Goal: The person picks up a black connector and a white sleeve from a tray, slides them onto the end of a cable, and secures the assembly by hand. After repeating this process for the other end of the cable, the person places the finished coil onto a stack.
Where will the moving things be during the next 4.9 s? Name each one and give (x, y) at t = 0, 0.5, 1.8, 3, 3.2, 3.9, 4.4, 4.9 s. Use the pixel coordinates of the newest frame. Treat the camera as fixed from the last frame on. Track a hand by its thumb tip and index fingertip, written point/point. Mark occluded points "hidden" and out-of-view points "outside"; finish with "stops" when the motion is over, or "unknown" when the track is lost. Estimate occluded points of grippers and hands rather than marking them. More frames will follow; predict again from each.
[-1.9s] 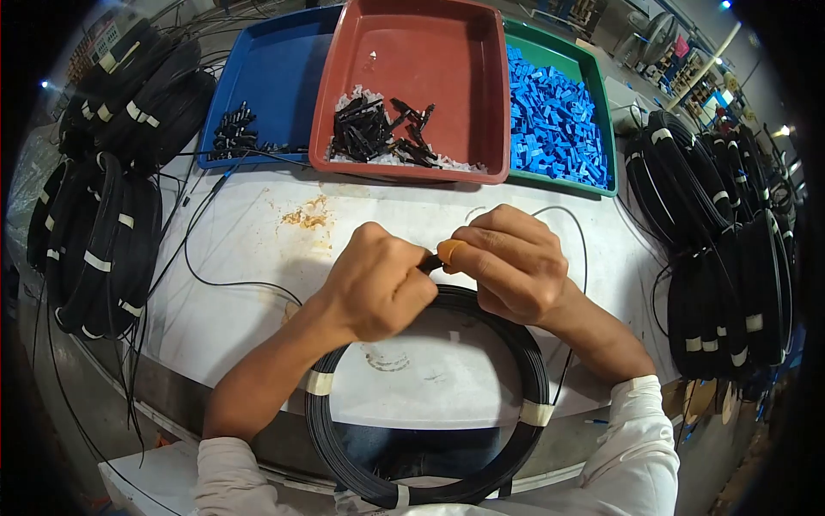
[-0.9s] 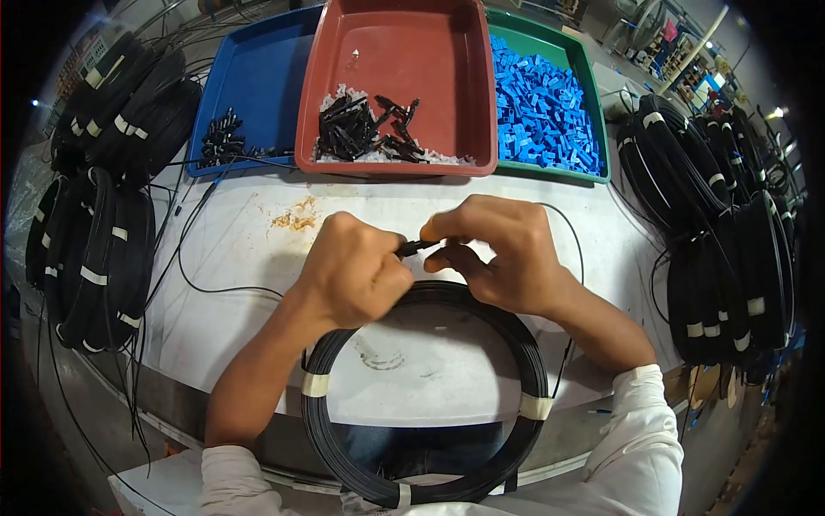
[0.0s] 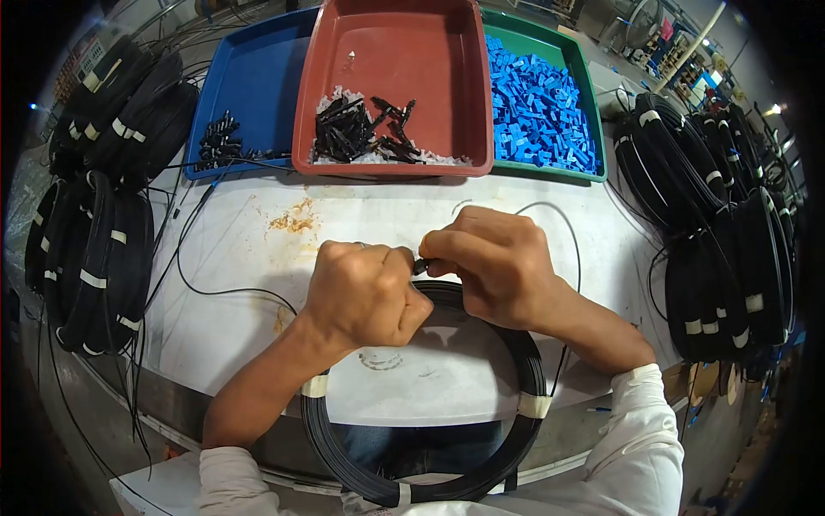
black connector: (421, 266) (410, 259) (412, 260) (407, 255) (414, 265) (481, 137) (493, 152) (476, 134)
left hand: (410, 287)/(389, 288) (403, 283)/(387, 290) (402, 278)/(384, 284) (400, 274)/(388, 271) (403, 284)/(390, 279) (411, 148)/(412, 151) (437, 159)/(446, 151) (422, 117)/(420, 111)
right hand: (456, 271)/(435, 251) (435, 263)/(428, 245) (435, 271)/(430, 247) (438, 270)/(425, 250) (440, 278)/(424, 256) (536, 158)/(497, 136) (543, 163)/(510, 149) (530, 165)/(497, 135)

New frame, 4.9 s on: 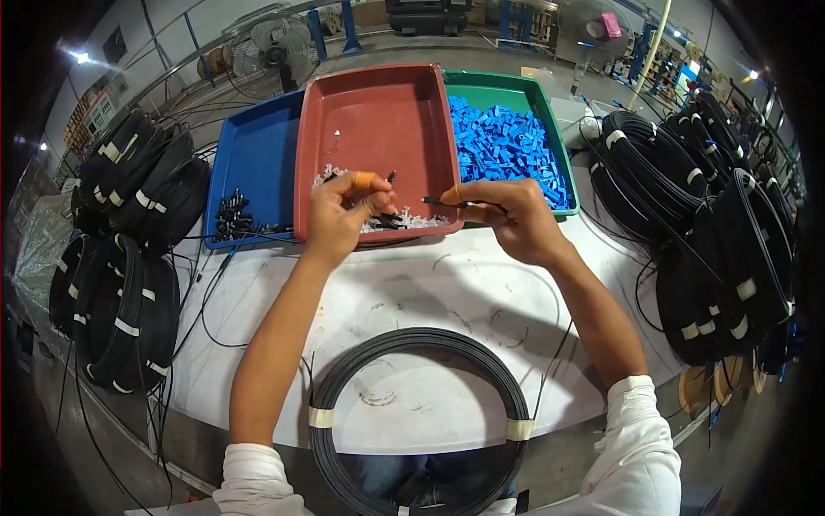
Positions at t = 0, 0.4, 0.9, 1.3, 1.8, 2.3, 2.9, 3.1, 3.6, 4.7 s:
black cable coil with tape bands: (420, 423) (407, 425) (408, 423) (409, 422) (410, 420) (418, 421) (416, 421) (417, 420) (421, 420) (438, 412)
black connector: (434, 200) (415, 227) (415, 247) (414, 243) (405, 245) (413, 226) (425, 226) (417, 234) (414, 257) (392, 314)
small white sleeve: (391, 193) (398, 227) (402, 248) (402, 244) (395, 245) (397, 224) (405, 221) hidden hidden hidden
left hand: (388, 193)/(386, 187) (393, 238)/(381, 220) (397, 262)/(377, 251) (393, 256)/(379, 248) (389, 256)/(378, 246) (386, 235)/(379, 219) (395, 240)/(392, 218) (396, 254)/(391, 229) (336, 214)/(329, 167) (517, 151)/(529, 138)
right hand: (486, 218)/(450, 199) (486, 242)/(434, 220) (487, 256)/(427, 237) (475, 254)/(429, 231) (477, 258)/(421, 240) (483, 241)/(437, 226) (442, 237)/(435, 223) (460, 237)/(463, 238) (445, 255)/(426, 244) (408, 317)/(401, 306)

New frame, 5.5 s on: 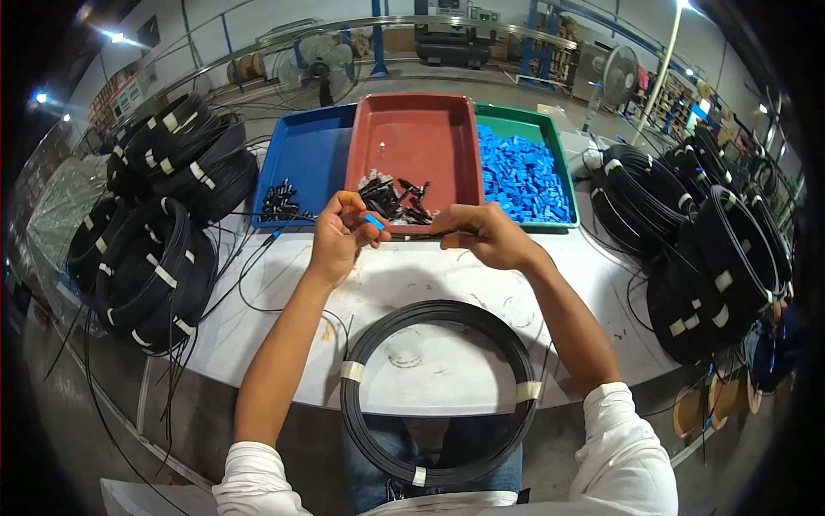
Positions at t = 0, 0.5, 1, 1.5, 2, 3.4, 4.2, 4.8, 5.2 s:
black cable coil with tape bands: (440, 392) (434, 384) (431, 380) (427, 373) (427, 371) (429, 376) (428, 375) (415, 360) (431, 377)
black connector: (419, 236) (433, 233) (412, 258) (402, 269) (402, 274) (416, 255) (420, 264) (418, 282) (414, 268)
blue connector housing: (374, 223) (375, 226) (384, 237) (385, 250) (384, 255) (389, 260) (405, 270) (411, 293) (408, 272)
left hand: (376, 223)/(362, 206) (372, 231)/(369, 222) (400, 263)/(385, 228) (402, 276)/(383, 244) (401, 278)/(378, 248) (395, 267)/(363, 229) (408, 280)/(380, 236) (413, 293)/(400, 251) (401, 277)/(394, 236)
right hand: (446, 242)/(435, 232) (454, 240)/(445, 229) (446, 266)/(422, 252) (452, 284)/(410, 268) (444, 300)/(410, 280) (439, 261)/(437, 248) (440, 272)/(436, 259) (447, 281)/(433, 277) (429, 279)/(433, 274)

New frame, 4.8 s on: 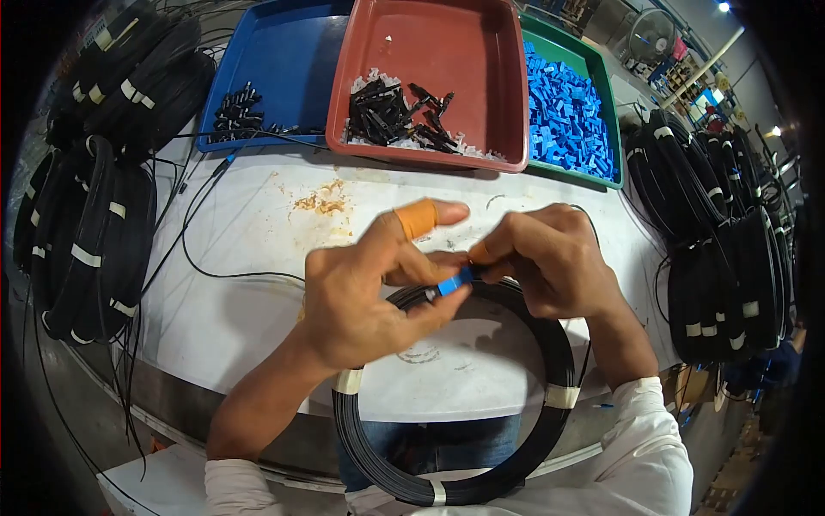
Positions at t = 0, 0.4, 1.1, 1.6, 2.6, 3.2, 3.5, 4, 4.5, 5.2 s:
black cable coil with tape bands: (455, 390) (461, 395) (464, 394) (463, 396) (455, 389) (459, 413) (537, 512) (612, 455) (527, 442) (659, 392)
black connector: (472, 272) (461, 240) (445, 255) (446, 257) (449, 261) (423, 402) outside hidden hidden hidden
blue connector housing: (452, 283) (441, 237) (430, 253) (427, 257) (421, 263) (395, 414) outside (401, 394) hidden hidden
left hand: (455, 282)/(447, 214) (428, 244)/(419, 174) (411, 256)/(404, 218) (424, 254)/(449, 252) (382, 282)/(343, 227) (429, 476)/(358, 466) outside (463, 504)/(422, 467) (470, 506)/(424, 447) outside
right hand: (503, 261)/(492, 259) (472, 252)/(484, 248) (469, 263)/(472, 250) (469, 258)/(466, 249) (459, 263)/(441, 244) (314, 436)/(353, 317) outside/(638, 377) (688, 463)/(714, 407) (603, 450)/(628, 404) (761, 333)/(789, 253)

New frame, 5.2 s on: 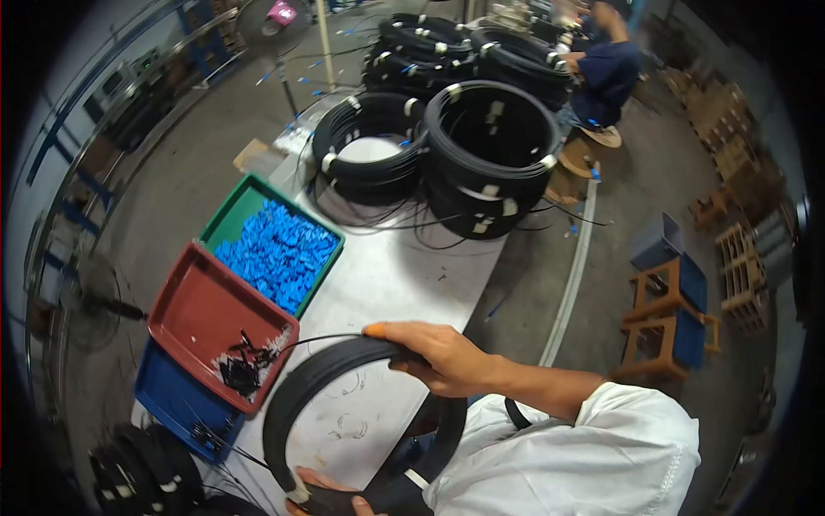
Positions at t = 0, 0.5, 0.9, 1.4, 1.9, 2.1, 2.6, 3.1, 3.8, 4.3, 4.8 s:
black cable coil with tape bands: (365, 432) (490, 80) (499, 131) stops
black cable coil with tape bands: (119, 477) (119, 477) (119, 477) (119, 477) (119, 477) (119, 477) (119, 477) (119, 477) (119, 477) outside outside
left hand: (352, 496)/(268, 483) (416, 45)/outside (449, 94)/(455, 65) (445, 90)/(452, 64) (453, 89)/(446, 56) (455, 95)/(456, 66) (460, 93)/(440, 62) (423, 79)/(384, 73) outside outside outside
right hand: (396, 369)/(370, 328) (564, 95)/(571, 76) (559, 138)/(576, 128) (552, 133)/(567, 108) (555, 132)/(565, 108) (554, 131)/(565, 106) (550, 125)/(565, 93) (551, 105)/(556, 84) (276, 487)/(269, 484) outside/(184, 495) outside/(205, 506)

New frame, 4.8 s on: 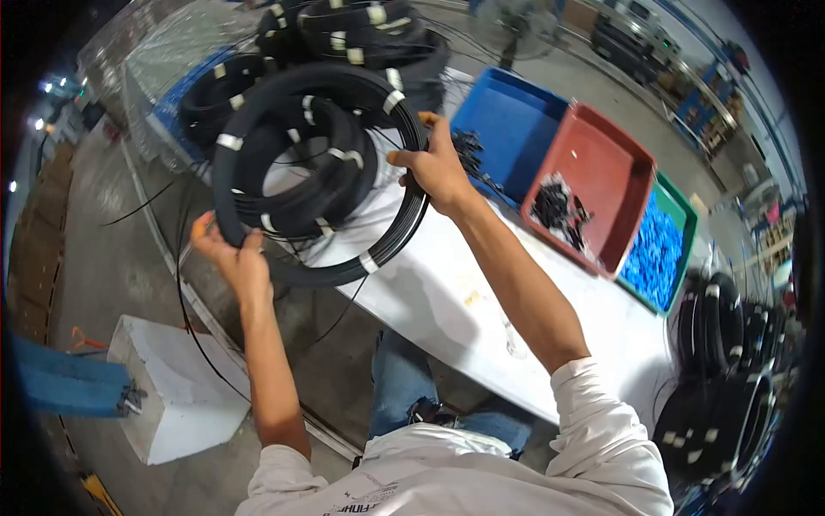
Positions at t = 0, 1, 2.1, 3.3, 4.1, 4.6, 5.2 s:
black cable coil with tape bands: (321, 175) (538, 414) (519, 382) (538, 450) (540, 393) (542, 360) (529, 355)
left hand: (256, 230)/(211, 211) (509, 331)/(536, 301) (427, 393)/(404, 357) (480, 423)/(507, 397) (517, 336)/(559, 311) (532, 310)/(568, 291) (479, 172)/(484, 172)
right hand: (388, 159)/(415, 123) (521, 467)/(552, 445) (555, 332)/(565, 297) (642, 373)/(651, 354) (668, 253)/(667, 252) (642, 258)/(644, 236) (594, 255)/(589, 245)

